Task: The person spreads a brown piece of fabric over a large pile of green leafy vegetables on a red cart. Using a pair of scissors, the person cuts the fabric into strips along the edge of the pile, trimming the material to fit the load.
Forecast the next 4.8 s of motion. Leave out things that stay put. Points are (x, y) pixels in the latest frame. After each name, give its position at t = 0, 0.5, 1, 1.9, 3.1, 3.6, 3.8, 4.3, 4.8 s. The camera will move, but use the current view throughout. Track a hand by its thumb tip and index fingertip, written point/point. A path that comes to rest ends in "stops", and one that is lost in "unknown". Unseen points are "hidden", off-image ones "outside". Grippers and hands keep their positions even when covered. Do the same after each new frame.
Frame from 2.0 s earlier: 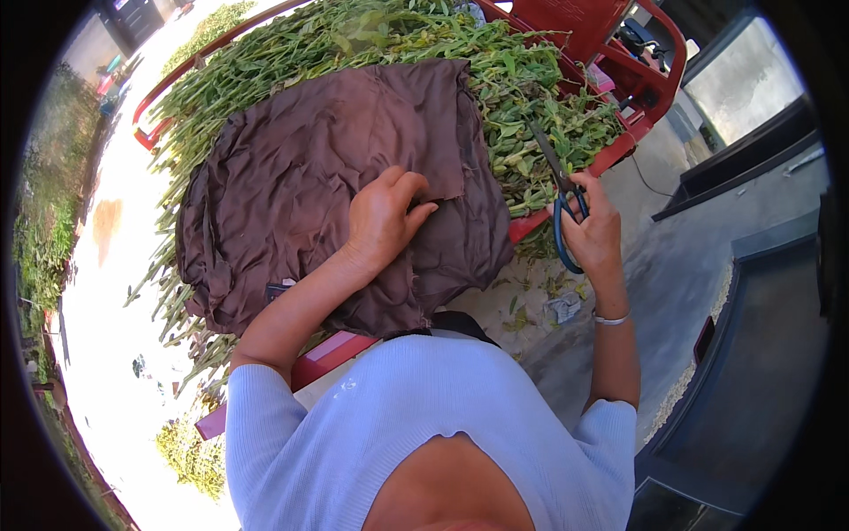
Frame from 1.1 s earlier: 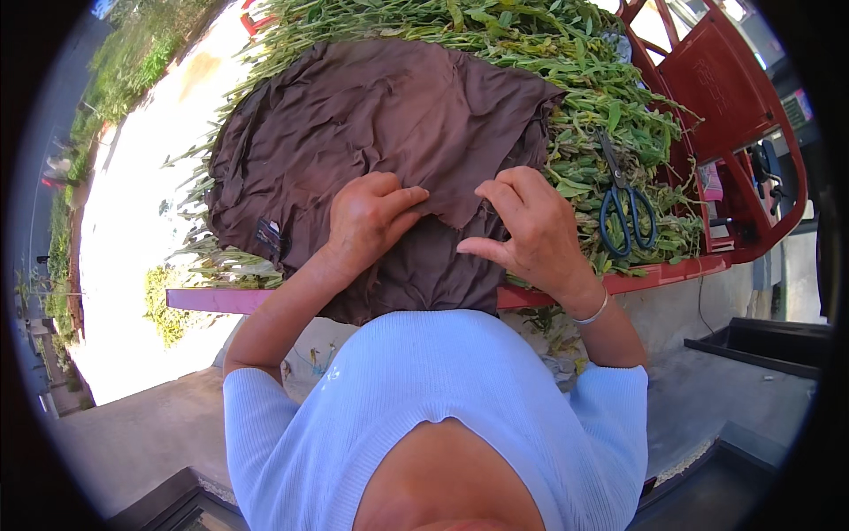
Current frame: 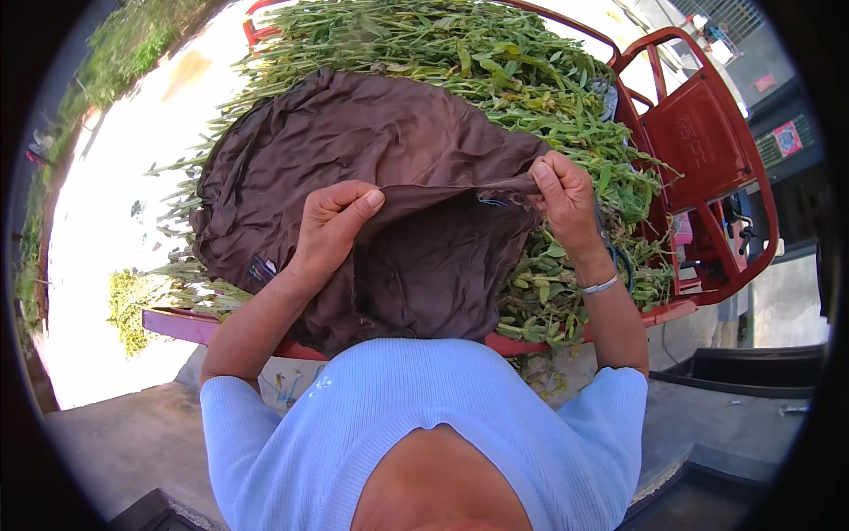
brown fabric: (369, 179) (368, 176) (359, 184) (363, 181) (394, 198) (378, 205) (378, 207) (379, 225) (388, 208)
left hand: (378, 195)/(383, 206) (385, 196)/(391, 208) (399, 209)/(400, 218) (398, 221)/(383, 221) (335, 267)/(323, 270) (300, 296)/(294, 282) (296, 343)/(285, 335) (328, 343)/(328, 331) (333, 376)/(339, 373)
right hand: (535, 165)/(537, 188) (548, 122)/(548, 157) (420, 257)/(422, 171) (437, 164)/(457, 167) (604, 137)/(612, 116) (548, 121)/(548, 116) stops

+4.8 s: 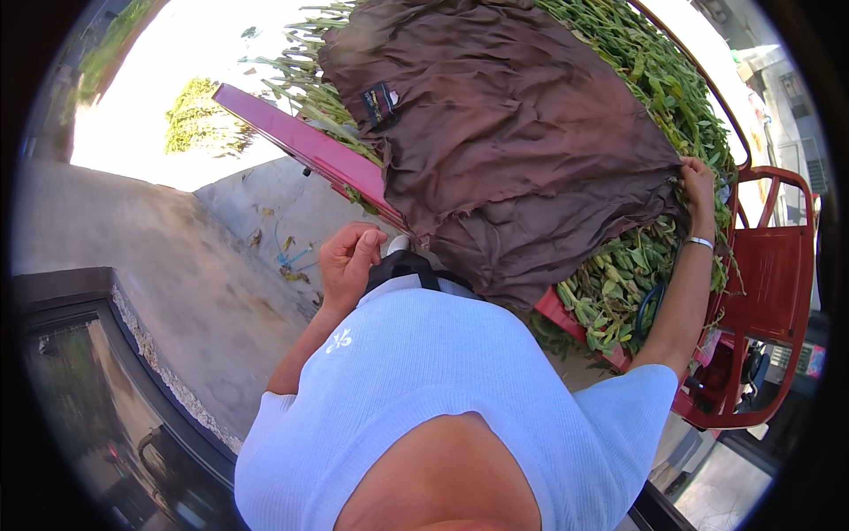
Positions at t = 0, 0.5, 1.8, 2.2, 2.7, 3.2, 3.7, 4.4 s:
brown fabric: (501, 143) (499, 139) (500, 133) (507, 144) (510, 140) (525, 111) (525, 112) (550, 113)
left hand: (376, 234)/(383, 237) (423, 240)/(412, 247) (378, 241)/(381, 243) (355, 254)/(358, 253) (340, 246)/(325, 224) (659, 207)/(655, 177) (645, 209)/(652, 197) (646, 197)/(650, 190)
right hand: (682, 166)/(678, 158) (683, 165)/(678, 153) (683, 177)/(679, 163) (677, 204)/(673, 192) (665, 198)/(663, 190) (667, 193)/(664, 188) (668, 220)/(671, 203) (644, 323)/(668, 305)

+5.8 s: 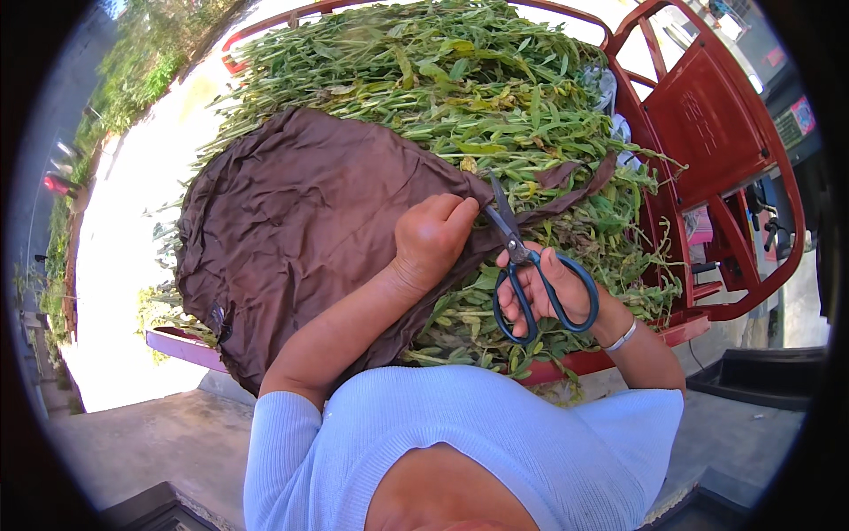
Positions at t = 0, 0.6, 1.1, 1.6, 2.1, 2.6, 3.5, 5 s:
brown fabric: (316, 226) (317, 226) (318, 221) (324, 223) (317, 229) (313, 230) (317, 229) (299, 234)
blue-handled scissors: (523, 260) (549, 250) (532, 257) (534, 251) (534, 263) (524, 283) (501, 246) (469, 249)
left hand: (468, 217)/(470, 207) (468, 239)/(475, 226) (471, 236)/(478, 223) (472, 270)/(483, 251) (460, 294)/(461, 282) (456, 294)/(457, 282) (459, 317)/(459, 307) (460, 262)/(447, 239)
right hand: (548, 242)/(501, 263) (575, 229)/(537, 257) (579, 243)/(515, 268) (602, 223)/(512, 254) (583, 243)/(517, 273) (579, 268)/(508, 297) (553, 211)/(486, 254) (501, 253)/(447, 258)

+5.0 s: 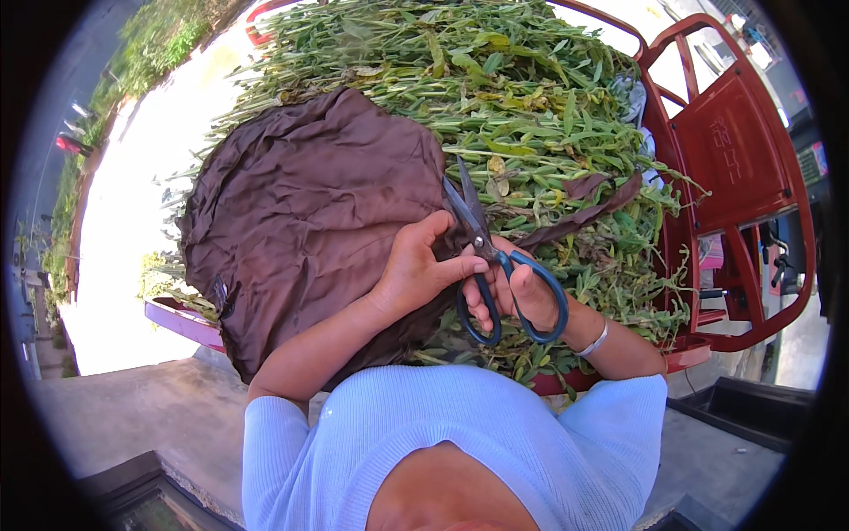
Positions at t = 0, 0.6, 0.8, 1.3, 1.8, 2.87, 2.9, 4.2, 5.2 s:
brown fabric: (313, 219) (319, 220) (319, 217) (317, 220) (319, 219) (322, 221) (323, 220) (312, 236) (320, 235)
blue-handled scissors: (491, 255) (501, 258) (506, 244) (506, 246) (512, 251) (505, 236) (505, 236) (492, 250) (493, 256)
left hand: (477, 265)/(467, 239) (461, 272)/(469, 264) (454, 271)/(459, 266) (450, 277)/(450, 274) (447, 280)/(447, 275) (454, 307)/(454, 300) (455, 309)/(454, 302) (443, 220)/(413, 196) (421, 189)/(421, 182)
right hand: (525, 266)/(465, 260) (529, 266)/(484, 267) (542, 251)/(488, 252) (535, 242)/(491, 256) (581, 235)/(493, 254) (559, 229)/(488, 241) (561, 228)/(487, 239) (514, 240)/(480, 261) (515, 257)/(479, 266)

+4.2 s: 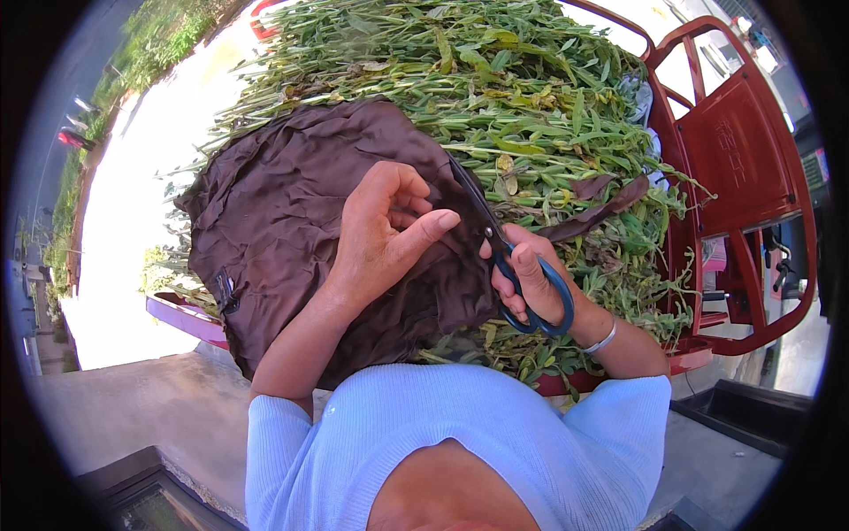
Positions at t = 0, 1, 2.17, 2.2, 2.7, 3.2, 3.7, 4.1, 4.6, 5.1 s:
brown fabric: (318, 232) (326, 231) (320, 223) (322, 224) (298, 238) (314, 236) (354, 229) stops
blue-handled scissors: (501, 250) (501, 256) (504, 214) (504, 216) (510, 216) (519, 267) (531, 284) (529, 273) (513, 258) (528, 264)
left hand: (452, 218)/(422, 194) (430, 186)/(429, 179) (474, 231)/(455, 203) (473, 233)/(455, 204) (472, 248)/(467, 234) (480, 322)/(476, 309) (465, 336)/(468, 321) (459, 331)/(461, 315) (455, 344)/(458, 328) (452, 325)/(452, 315)
right hand: (524, 240)/(488, 261) (525, 257)/(487, 265) (529, 215)/(489, 225) (529, 217)/(489, 226) (579, 190)/(494, 217) (604, 266)/(506, 271) (588, 273)/(509, 290) (598, 285)/(509, 280) (578, 246)/(493, 257) (575, 261)/(510, 276)

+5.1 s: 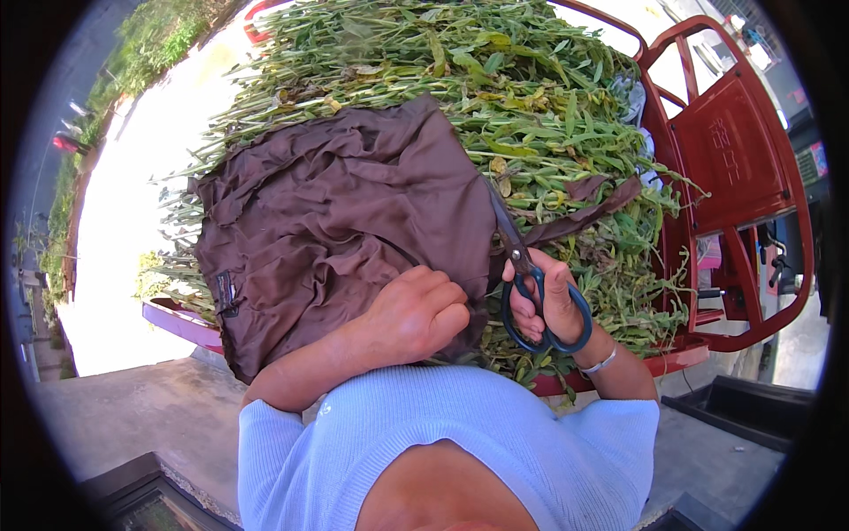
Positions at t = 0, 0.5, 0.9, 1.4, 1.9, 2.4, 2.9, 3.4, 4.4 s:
blue-handled scissors: (523, 265) (509, 281) (507, 265) (510, 256) (508, 256) (515, 263) (499, 242) (506, 236) (521, 243)
left hand: (448, 328)/(449, 318) (452, 302)/(451, 294) (456, 316)/(454, 309) (460, 322)/(454, 317) (459, 322)/(453, 317) (461, 327)/(455, 321) (463, 338)/(457, 332) (463, 337)/(456, 329) (459, 337)/(450, 328)
right hand: (569, 262)/(505, 278) (561, 280)/(489, 290) (556, 255)/(486, 274) (564, 255)/(490, 261) (559, 255)/(490, 264) (554, 257)/(500, 274) (546, 238)/(481, 247) (549, 277)/(488, 239) (544, 283)/(504, 241)

